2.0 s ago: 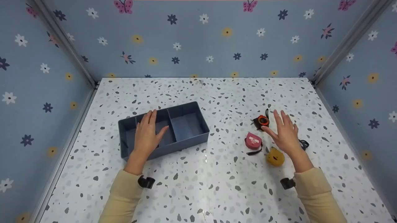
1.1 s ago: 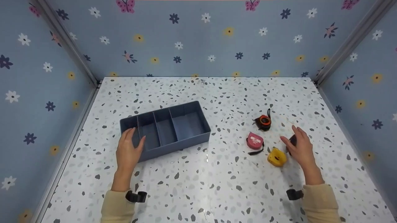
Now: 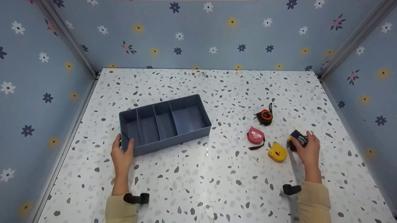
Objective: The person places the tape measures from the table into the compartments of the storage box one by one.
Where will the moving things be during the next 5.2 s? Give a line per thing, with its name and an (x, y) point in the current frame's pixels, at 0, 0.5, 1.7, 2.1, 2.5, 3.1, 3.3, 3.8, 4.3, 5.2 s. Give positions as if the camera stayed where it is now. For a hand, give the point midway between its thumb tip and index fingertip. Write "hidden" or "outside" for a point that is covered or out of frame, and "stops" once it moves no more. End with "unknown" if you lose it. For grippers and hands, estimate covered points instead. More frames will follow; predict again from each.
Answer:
blue-gray divided storage box: (165, 123) (165, 124) (170, 123) (176, 123) (183, 123) (191, 124) (193, 124) (199, 126) (205, 128) (211, 130)
left hand: (122, 134) (120, 138) (124, 138) (130, 136) (136, 134) (144, 133) (146, 133) (152, 133) (158, 133) (163, 135)

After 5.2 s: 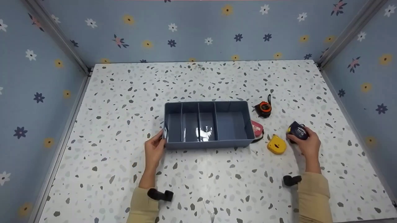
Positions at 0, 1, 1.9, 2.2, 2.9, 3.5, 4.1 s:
black tape measure with yellow button: (298, 131) (296, 132) (285, 127) (279, 127) (265, 125) (253, 123) (243, 122)
right hand: (293, 127) (290, 128) (279, 124) (272, 123) (257, 122) (246, 120) (236, 120)

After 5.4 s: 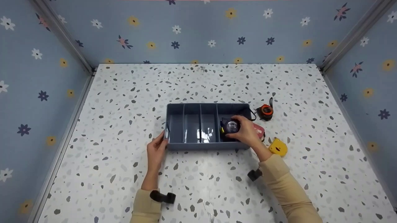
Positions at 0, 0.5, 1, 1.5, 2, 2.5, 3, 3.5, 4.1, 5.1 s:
right hand: (225, 123) (223, 123) (224, 123) (224, 123) (224, 121) (225, 116) (230, 111) (240, 107) (249, 102) (259, 101)

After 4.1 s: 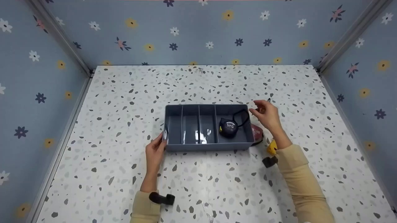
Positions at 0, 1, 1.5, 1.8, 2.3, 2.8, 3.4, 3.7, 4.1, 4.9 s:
right hand: (247, 103) (257, 102) (259, 104) (259, 105) (259, 107) (259, 107) (259, 108) (259, 107) stops

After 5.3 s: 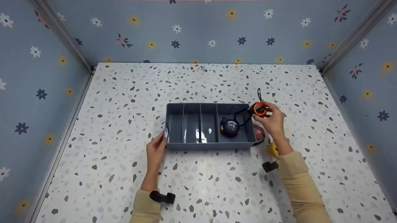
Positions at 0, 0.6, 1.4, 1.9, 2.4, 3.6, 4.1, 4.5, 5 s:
orange and black tape measure: (259, 110) (246, 113) (229, 116) (221, 118) (214, 120) (211, 124) (210, 126) (209, 128) (209, 130)
right hand: (253, 106) (240, 109) (223, 114) (215, 115) (209, 117) (204, 122) (203, 124) (202, 126) (202, 129)

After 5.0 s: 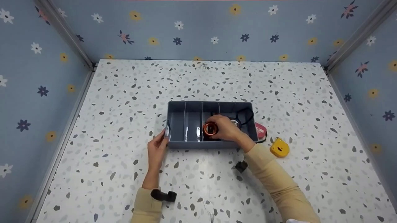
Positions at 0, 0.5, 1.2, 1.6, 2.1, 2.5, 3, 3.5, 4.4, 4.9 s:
right hand: (204, 127) (204, 129) (204, 128) (202, 129) (206, 128) (213, 128) (226, 126) (243, 124) (257, 122) (256, 123)

